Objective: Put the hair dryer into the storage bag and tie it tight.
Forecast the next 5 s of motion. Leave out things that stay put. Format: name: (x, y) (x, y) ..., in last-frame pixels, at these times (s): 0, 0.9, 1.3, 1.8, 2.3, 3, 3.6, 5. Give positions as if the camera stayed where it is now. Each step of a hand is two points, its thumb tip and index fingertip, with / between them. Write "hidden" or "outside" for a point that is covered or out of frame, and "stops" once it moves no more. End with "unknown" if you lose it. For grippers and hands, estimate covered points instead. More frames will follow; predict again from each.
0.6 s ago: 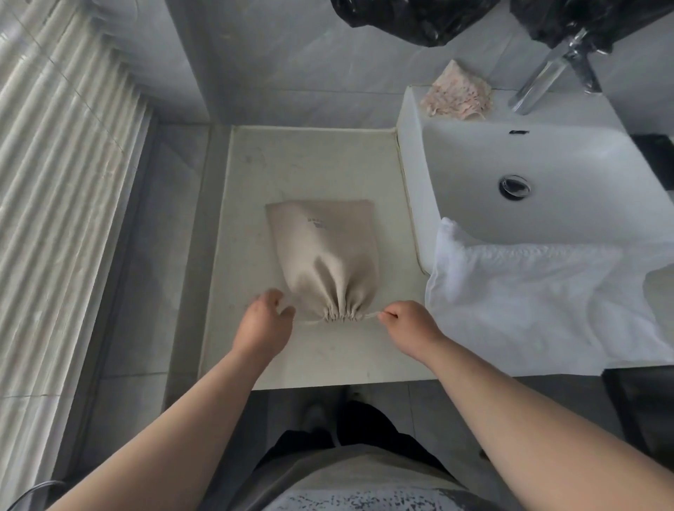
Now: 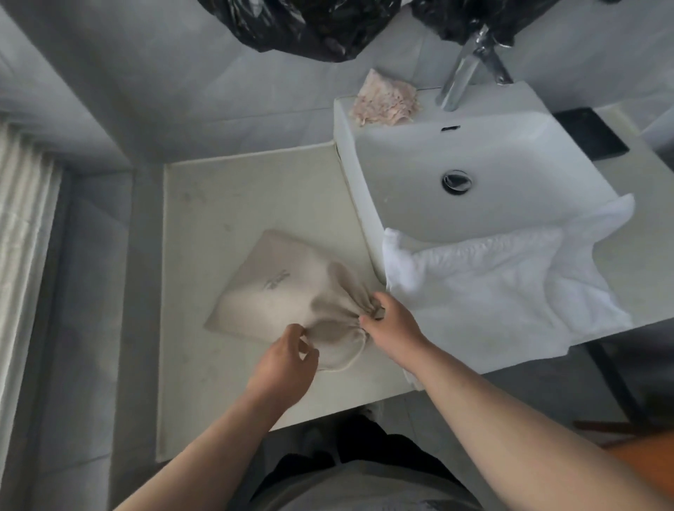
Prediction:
beige drawstring storage bag: (298, 295) (293, 291) (316, 256) (531, 321) outside outside outside (590, 126)
left hand: (312, 346)/(310, 339) (245, 286)/(245, 291) (254, 237)/(261, 237) (448, 271)/(452, 276) (648, 317)/(625, 317) outside outside (563, 131)/(554, 133)
right hand: (361, 313)/(366, 296) (333, 292)/(339, 291) (369, 277)/(366, 269) (628, 379)/(597, 354) outside outside outside (628, 122)/(619, 117)

